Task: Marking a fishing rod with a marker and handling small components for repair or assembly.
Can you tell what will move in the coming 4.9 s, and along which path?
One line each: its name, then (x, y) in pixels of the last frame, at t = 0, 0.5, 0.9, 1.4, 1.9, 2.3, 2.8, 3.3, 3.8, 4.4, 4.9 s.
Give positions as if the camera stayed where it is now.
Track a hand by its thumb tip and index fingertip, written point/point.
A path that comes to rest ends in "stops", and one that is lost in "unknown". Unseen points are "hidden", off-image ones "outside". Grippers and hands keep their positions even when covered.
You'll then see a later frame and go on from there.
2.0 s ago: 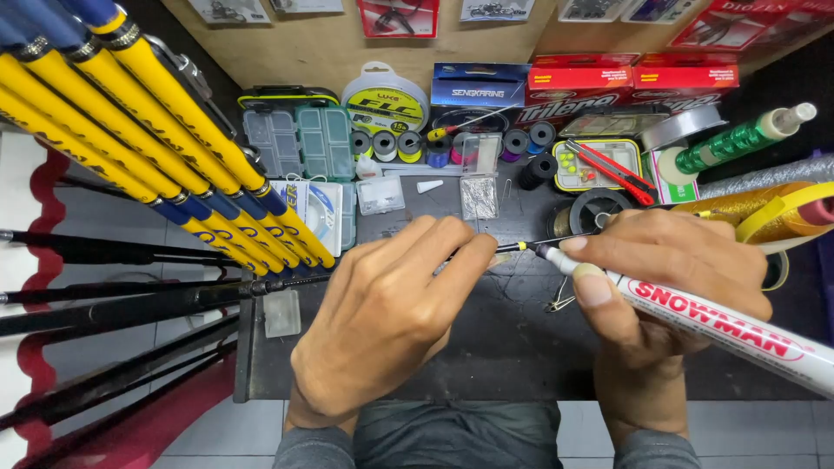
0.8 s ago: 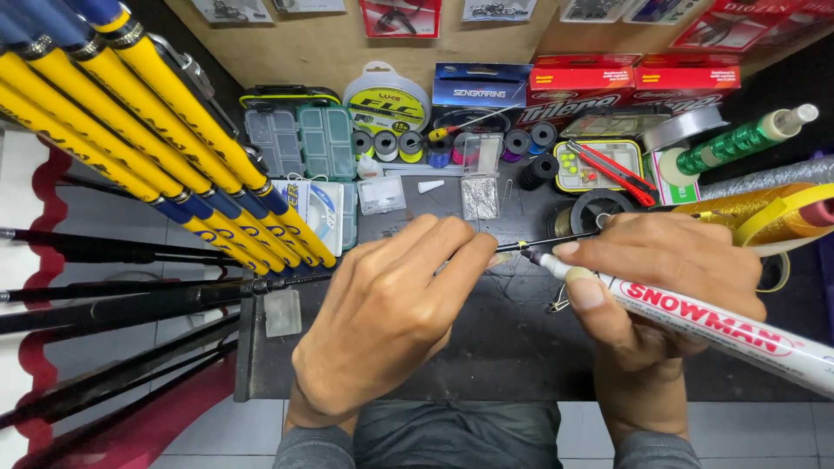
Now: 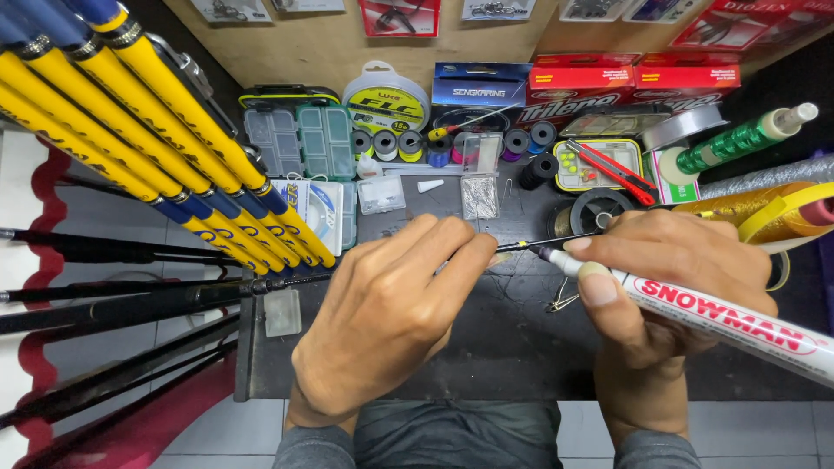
black telescopic fishing rod: (280, 281) (279, 282) (279, 283) (280, 283) (280, 283) (280, 283) (282, 284) (281, 284) (281, 284) (278, 288) (246, 289)
white Snowman marker: (691, 307) (686, 308) (686, 307) (687, 307) (680, 308) (687, 305) (685, 301) (679, 306) (690, 299) (781, 274) (805, 256)
left hand: (479, 246)/(474, 261) (461, 244)/(475, 260) (461, 244)/(475, 260) (468, 245)/(478, 258) (463, 244)/(477, 257) (464, 244)/(477, 260) (467, 243)/(475, 267) (462, 244)/(469, 267) (453, 239)/(466, 272) (444, 233)/(459, 268) (417, 236)/(420, 267)
right hand: (591, 255)/(579, 254) (578, 254)/(568, 247) (580, 256)/(570, 255) (583, 252)/(571, 251) (572, 255)/(563, 254) (580, 252)/(568, 248) (577, 252)/(567, 258) (569, 252)/(557, 259) (584, 244)/(573, 241) (751, 256)/(770, 194) (703, 214)/(733, 181)

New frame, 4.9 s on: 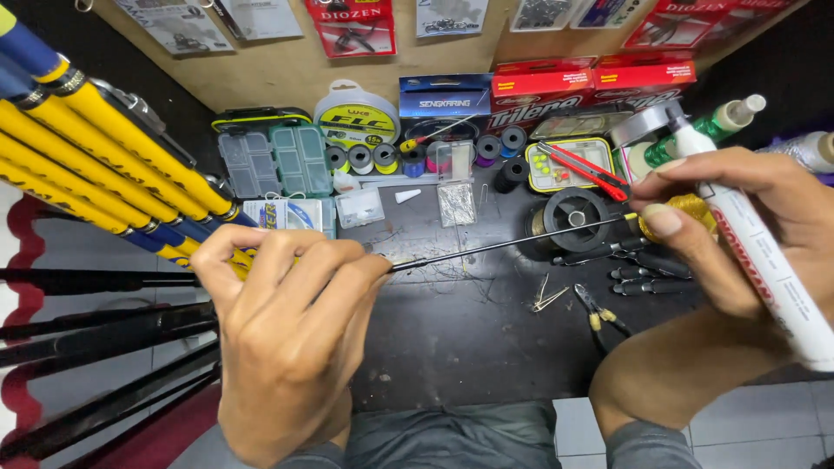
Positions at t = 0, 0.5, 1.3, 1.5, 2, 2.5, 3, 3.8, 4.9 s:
black telescopic fishing rod: (208, 310) (175, 321) (250, 304) (246, 307) stops
white Snowman marker: (749, 241) (649, 266) (711, 255) (803, 152) (662, 317) (654, 311) (649, 316) (646, 319) (651, 313)
left hand: (375, 247)/(379, 277) (391, 274)/(362, 255) (444, 240)/(457, 255) (443, 243)/(459, 257) (446, 249)/(458, 263) stops
right hand: (654, 206)/(679, 173) (548, 235)/(568, 211) (606, 221)/(625, 191) (778, 217)/(761, 133) (571, 289)/(565, 265) (555, 266)/(550, 253) (547, 266)/(542, 258) stops

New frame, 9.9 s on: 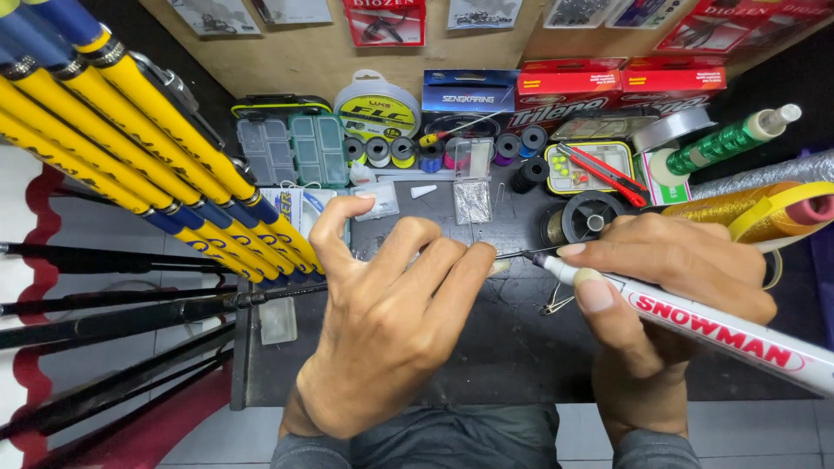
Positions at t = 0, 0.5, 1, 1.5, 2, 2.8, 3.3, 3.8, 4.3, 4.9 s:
white Snowman marker: (688, 318) (688, 316) (688, 316) (690, 316) (686, 317) (682, 321) (682, 319) (683, 317) (686, 314) (702, 297)
right hand: (586, 267)/(570, 258) (586, 266)/(572, 263) (589, 265)/(574, 262) (590, 266)/(577, 262) (589, 270)/(576, 262) (583, 274)/(568, 267) (578, 271)/(561, 264) (580, 270)/(567, 268) (590, 270)/(574, 262) (616, 214)/(611, 201)

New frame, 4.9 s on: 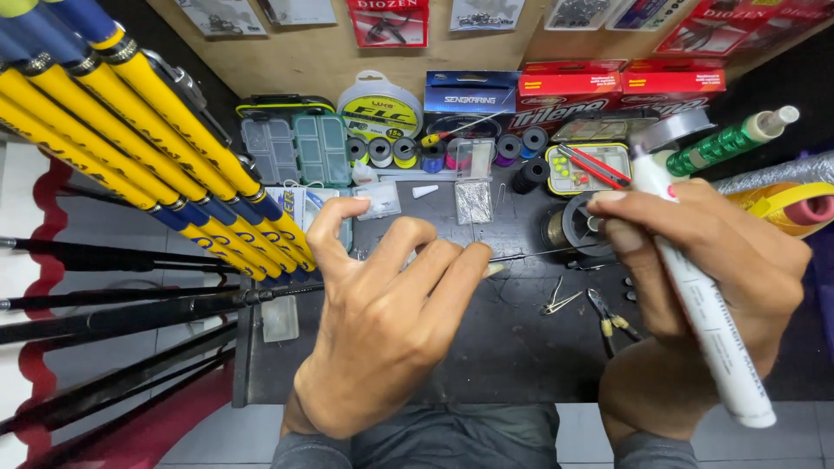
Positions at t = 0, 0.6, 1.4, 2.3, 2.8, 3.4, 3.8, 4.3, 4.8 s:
black telescopic fishing rod: (274, 293) (264, 302) (235, 321) (76, 396) (84, 366) (69, 353) (99, 378) (278, 388) (394, 385)
white Snowman marker: (697, 293) (750, 281) (738, 297) (612, 338) (559, 360) (481, 357) (576, 358) outside outside
left hand: (476, 238)/(473, 259) (445, 245)/(467, 273) (442, 259)/(455, 291) (57, 364)/outside (72, 329)/(26, 305) (57, 255)/(25, 347) (124, 254)/(79, 336) (379, 273)/(319, 333) (507, 296)/(458, 344)
right hand: (613, 212)/(609, 200) (651, 235)/(672, 199) (639, 251)/(680, 237) (533, 288)/(555, 277) (479, 310)/(493, 305) (412, 318)/(419, 310) (495, 313)/(513, 301) (721, 334)/(789, 337) (809, 336)/outside

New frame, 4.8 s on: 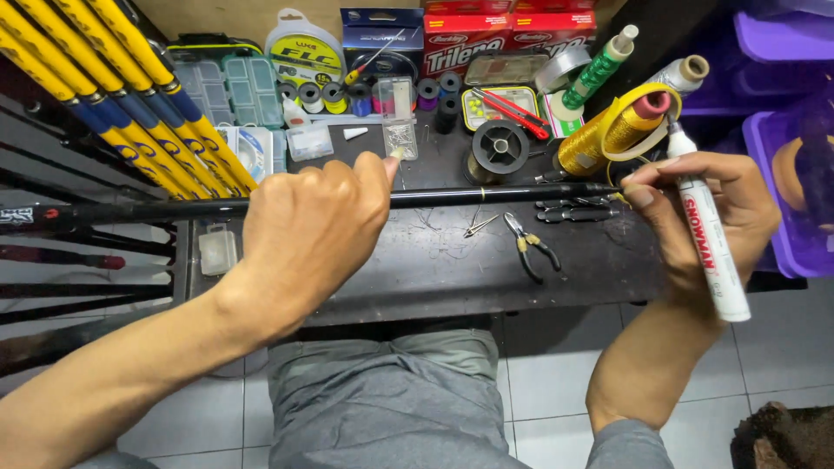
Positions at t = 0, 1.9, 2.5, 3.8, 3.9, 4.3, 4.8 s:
black telescopic fishing rod: (280, 205) (415, 260) (406, 259) (392, 251) stops
white Snowman marker: (705, 221) hidden (694, 248) (504, 244) (500, 242) (484, 228) (536, 117)
black marker cap: (321, 187) (321, 187) (321, 187) (321, 187) (321, 187) (323, 175) (369, 50)
left hand: (395, 164)/(355, 206) (551, 250)/(558, 260) (543, 246)/(553, 249) (333, 189)/(324, 174) (332, 189)/(320, 171) (330, 176)/(333, 173) (356, 56)/(370, 38)
right hand: (632, 180)/(671, 169) (718, 212)/(697, 203) (653, 209)/(666, 196) (504, 236)/(469, 203) (507, 236)/(463, 205) (448, 214)/(455, 190) (511, 105)/(521, 93)

